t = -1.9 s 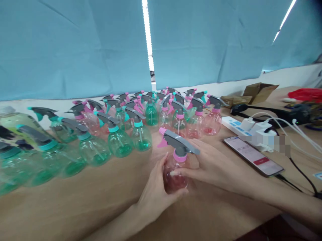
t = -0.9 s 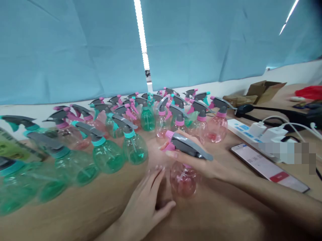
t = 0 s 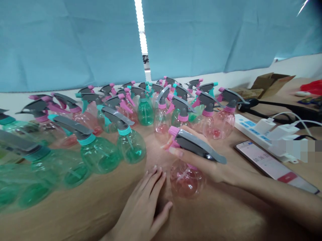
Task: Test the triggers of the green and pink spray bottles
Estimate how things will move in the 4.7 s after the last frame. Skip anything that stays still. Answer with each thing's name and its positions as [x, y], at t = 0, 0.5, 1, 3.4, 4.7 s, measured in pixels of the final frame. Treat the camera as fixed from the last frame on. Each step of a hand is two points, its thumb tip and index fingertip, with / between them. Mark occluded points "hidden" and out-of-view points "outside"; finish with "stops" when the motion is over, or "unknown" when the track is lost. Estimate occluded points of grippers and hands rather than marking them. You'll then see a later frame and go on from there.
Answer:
pink spray bottle with grey head: [189, 169] [185, 169] [185, 170] [190, 181] hidden
right hand: [172, 153]/[177, 152] [172, 155]/[174, 151] [171, 157]/[169, 152] [166, 178]/[156, 163] unknown

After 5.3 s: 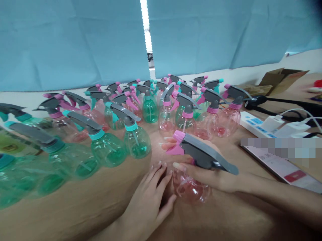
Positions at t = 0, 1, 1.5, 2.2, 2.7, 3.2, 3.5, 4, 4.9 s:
right hand: [176, 167]/[178, 171] [183, 165]/[203, 174] [179, 164]/[184, 174] [179, 166]/[185, 171] [179, 165]/[186, 173] [178, 166]/[174, 165] [178, 169]/[168, 160] [179, 168]/[178, 165] [176, 169]/[180, 174]

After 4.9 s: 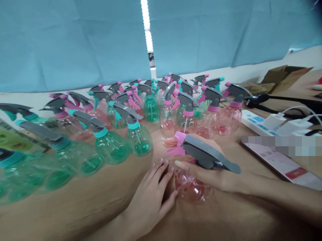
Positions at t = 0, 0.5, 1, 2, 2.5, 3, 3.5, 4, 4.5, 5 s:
pink spray bottle with grey head: [195, 173] [196, 173] [195, 174] [195, 174] [195, 173] [195, 172] [193, 175] [194, 171] [172, 140] [163, 130]
left hand: [174, 191]/[175, 172] [174, 192]/[174, 171] [175, 194]/[175, 173] [175, 193]/[176, 173] [175, 193]/[176, 172] [176, 192]/[175, 173] [176, 191]/[175, 175] [176, 190]/[175, 171] [167, 203]/[169, 184] [167, 204]/[169, 182]
right hand: [177, 164]/[182, 169] [177, 163]/[175, 165] [178, 163]/[178, 170] [181, 166]/[179, 167] unknown

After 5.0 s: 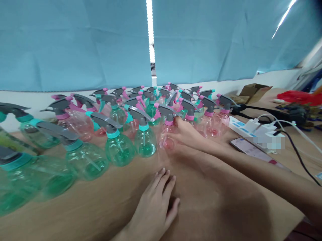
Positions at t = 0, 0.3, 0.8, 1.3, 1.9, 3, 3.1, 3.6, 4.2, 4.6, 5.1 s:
pink spray bottle with grey head: [190, 119] [190, 119] [190, 119] [189, 123] [202, 136] [218, 157] [211, 153] [193, 146] [196, 144] stops
left hand: [175, 198]/[176, 179] [173, 198]/[175, 177] [172, 197]/[175, 175] [170, 195]/[174, 173] [168, 190]/[174, 171] [185, 184]/[183, 169] [182, 185]/[181, 169] [175, 187]/[176, 169] stops
right hand: [164, 134]/[168, 123] [163, 132]/[167, 119] [184, 136]/[183, 127] [184, 127]/[191, 117] [195, 140]/[201, 134] [198, 144]/[199, 144] [193, 140]/[197, 141] [178, 139]/[177, 137] [181, 134]/[188, 138] [181, 133]/[196, 137] [181, 136]/[182, 135]

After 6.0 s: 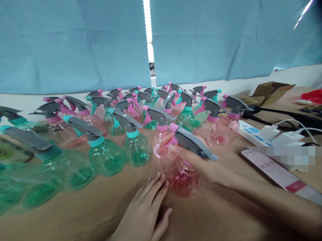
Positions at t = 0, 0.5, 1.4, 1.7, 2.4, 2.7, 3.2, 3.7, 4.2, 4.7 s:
right hand: [171, 151]/[170, 149] [173, 151]/[172, 151] [172, 149]/[187, 154] [176, 149]/[180, 151] [174, 149]/[172, 147] [174, 148]/[176, 150] [172, 152]/[171, 150] [172, 153]/[175, 155] [170, 151]/[172, 153] [173, 151]/[175, 149]

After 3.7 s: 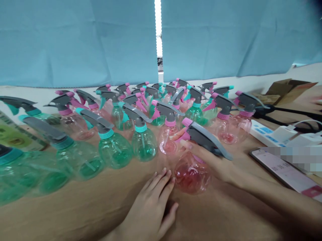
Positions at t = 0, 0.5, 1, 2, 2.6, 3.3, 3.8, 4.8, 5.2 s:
pink spray bottle with grey head: [194, 163] [196, 164] stops
right hand: [182, 148]/[184, 150] [182, 144]/[182, 147] [184, 145]/[184, 144] [185, 146]/[189, 149] [186, 148]/[190, 147] [184, 147]/[190, 148] [185, 144]/[197, 152] [185, 146]/[193, 150] [184, 147]/[194, 149]

